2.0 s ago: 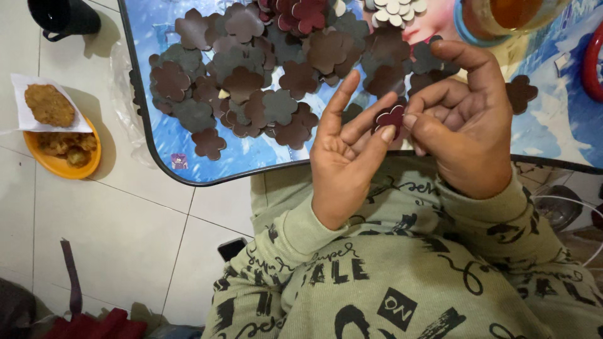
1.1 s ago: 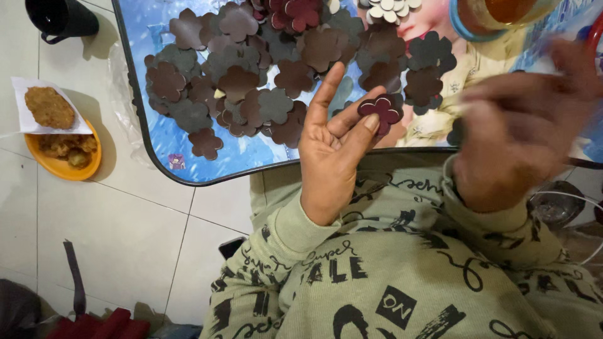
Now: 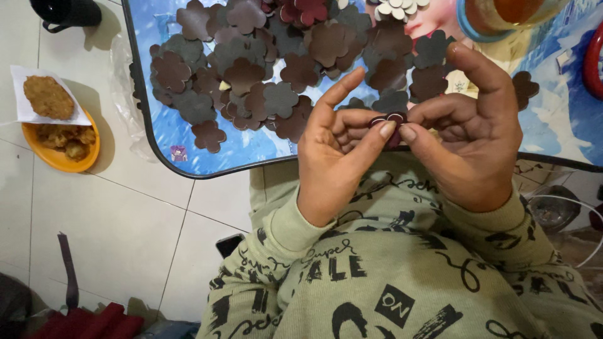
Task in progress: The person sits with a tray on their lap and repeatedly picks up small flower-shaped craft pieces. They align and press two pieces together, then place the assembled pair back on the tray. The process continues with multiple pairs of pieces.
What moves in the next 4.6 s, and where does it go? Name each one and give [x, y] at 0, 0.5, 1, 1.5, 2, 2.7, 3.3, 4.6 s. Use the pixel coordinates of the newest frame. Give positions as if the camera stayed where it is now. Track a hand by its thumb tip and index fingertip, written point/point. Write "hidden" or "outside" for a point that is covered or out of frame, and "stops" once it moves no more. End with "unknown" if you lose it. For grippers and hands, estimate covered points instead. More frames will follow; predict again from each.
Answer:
maroon layered flower piece: [389, 128] [393, 129] [392, 127] [396, 129] [397, 123] [397, 125] outside hidden
left hand: [385, 128]/[358, 72] [386, 135]/[366, 78] [388, 132]/[359, 71] [391, 137]/[361, 72] [386, 130]/[362, 70] [387, 130]/[362, 69] outside [384, 34]/outside
right hand: [408, 129]/[461, 52] [415, 120]/[462, 41] [405, 143]/[451, 58] [418, 131]/[471, 45] [409, 139]/[454, 55] [437, 121]/[487, 46] [499, 98]/[579, 56] [445, 53]/[489, 14]

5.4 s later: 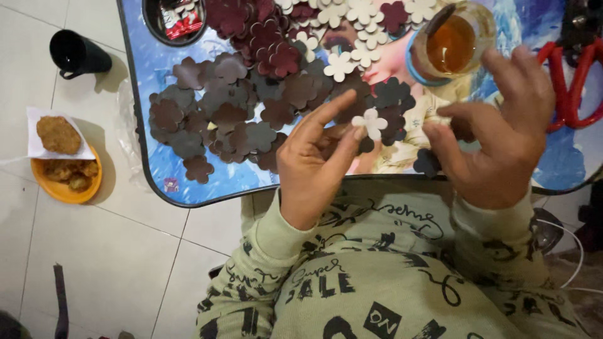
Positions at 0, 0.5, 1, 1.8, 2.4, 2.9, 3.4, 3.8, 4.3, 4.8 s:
maroon flower cutout with white back: [370, 123] [382, 138] [379, 145] [377, 188] [480, 149] [471, 137] [495, 127] [498, 119] [498, 114] [491, 113]
maroon layered flower piece: [284, 58] [284, 58] [284, 58] [284, 58] [284, 58] [284, 58] [284, 58] [284, 58] [284, 58] [297, 69]
left hand: [359, 132]/[346, 91] [363, 141]/[343, 90] [364, 143]/[341, 93] [365, 181]/[355, 140] [351, 164]/[348, 151] [395, 183]/[403, 163] [438, 194]/[446, 150] [319, 104]/[304, 83] [331, 102]/[313, 72] [307, 72]/[278, 60]
right hand: [432, 124]/[451, 113] [402, 152]/[390, 141] [402, 148]/[386, 138] [393, 182]/[437, 139] [476, 150]/[561, 122] [486, 154]/[570, 135] [506, 146]/[578, 132] [508, 130]/[515, 132] [510, 127]/[530, 125] [500, 143]/[577, 116]

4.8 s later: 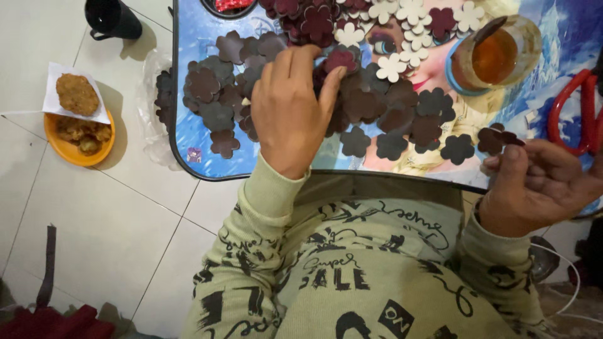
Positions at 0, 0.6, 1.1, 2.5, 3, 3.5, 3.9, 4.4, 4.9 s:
maroon flower cutout with white back: [509, 138] [508, 135] [512, 132] [495, 145] [505, 138] [517, 137] [529, 132] [524, 131] [516, 133]
maroon layered flower piece: [339, 62] [316, 58] [249, 4] hidden hidden hidden hidden hidden hidden
left hand: [341, 69]/[316, 53] [336, 66]/[328, 32] outside [344, 125]/[335, 113] [349, 147]/[341, 121] [276, 135]/[267, 129] [309, 148]/[293, 134] [288, 128]/[275, 115] [329, 115]/[318, 93]
right hand: [513, 169]/[593, 152] [515, 161]/[553, 148] [519, 151]/[531, 145] [500, 167]/[591, 156] [513, 166]/[589, 156] [528, 155]/[533, 144] [535, 151]/[532, 143] [534, 151]/[535, 137] [522, 149]/[529, 141]

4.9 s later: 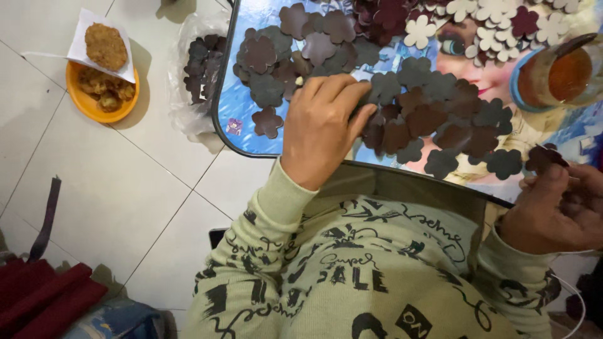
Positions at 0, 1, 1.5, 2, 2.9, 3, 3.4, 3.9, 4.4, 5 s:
maroon flower cutout with white back: [552, 157] [541, 175] [439, 186] [424, 185] [415, 186] [414, 186] [415, 178] stops
dark brown flower cutout: hidden [435, 165] [427, 174] [422, 182] [415, 185] [414, 184] [414, 176] stops
left hand: [371, 109]/[366, 84] [415, 161]/[428, 150] [411, 170]/[422, 155] [404, 173]/[419, 169] [394, 162]/[415, 171] [399, 166]/[416, 175] [411, 188]/[419, 171] [411, 178]/[413, 148] stops
right hand: [556, 174]/[564, 167] [547, 183]/[551, 185] [454, 187]/[515, 115] [445, 189]/[493, 108] [434, 188]/[479, 106] [433, 188]/[477, 106] [432, 184]/[480, 104] [444, 192]/[493, 123] [440, 185]/[478, 121] [441, 183]/[480, 120]

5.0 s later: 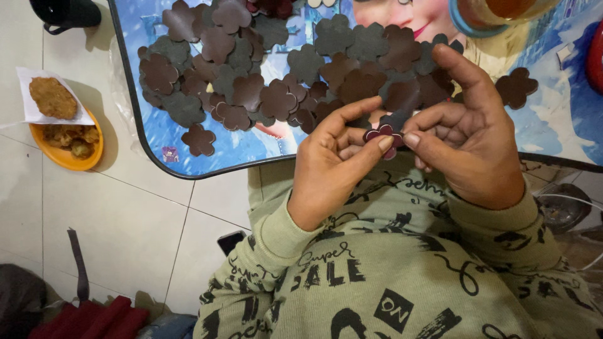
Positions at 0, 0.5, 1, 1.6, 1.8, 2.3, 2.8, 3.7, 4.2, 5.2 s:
maroon flower cutout with white back: [384, 140] [387, 139] [390, 134] [391, 132] [394, 130] [395, 131] [393, 132] outside outside outside
dark brown flower cutout: [384, 138] [387, 137] [391, 132] [392, 129] [395, 127] [396, 128] [394, 129] outside hidden hidden
left hand: [382, 142]/[376, 101] [380, 138]/[376, 97] [390, 153]/[375, 96] [398, 158]/[382, 91] [389, 154]/[379, 94] [386, 150]/[373, 93] [389, 140]/[380, 91] outside [328, 9]/outside [326, 21]/outside
right hand: [416, 136]/[442, 51] [410, 141]/[446, 57] [416, 134]/[449, 50] [416, 128]/[451, 46] [418, 127]/[453, 47] [417, 127]/[453, 47] [415, 132]/[445, 46] [435, 139]/[430, 82] [463, 44]/[497, 9] [450, 76]/[487, 45]

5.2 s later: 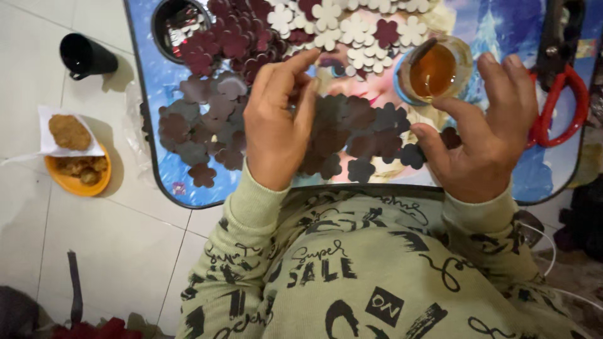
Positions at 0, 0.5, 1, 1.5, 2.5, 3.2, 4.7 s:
maroon flower cutout with white back: hidden [372, 131] [372, 142] [371, 145] [401, 145] [356, 178] [368, 166]
left hand: [312, 84]/[309, 56] [356, 132]/[345, 84] [360, 140]/[345, 89] [356, 140]/[339, 87] [275, 162]/[264, 153] [320, 165]/[306, 145] [326, 149]/[322, 140]
right hand: [414, 126]/[442, 103] [397, 156]/[381, 141] [401, 156]/[382, 144] [434, 149]/[422, 137] [420, 152]/[451, 111] [368, 175]/[372, 121] [383, 161]/[401, 99]

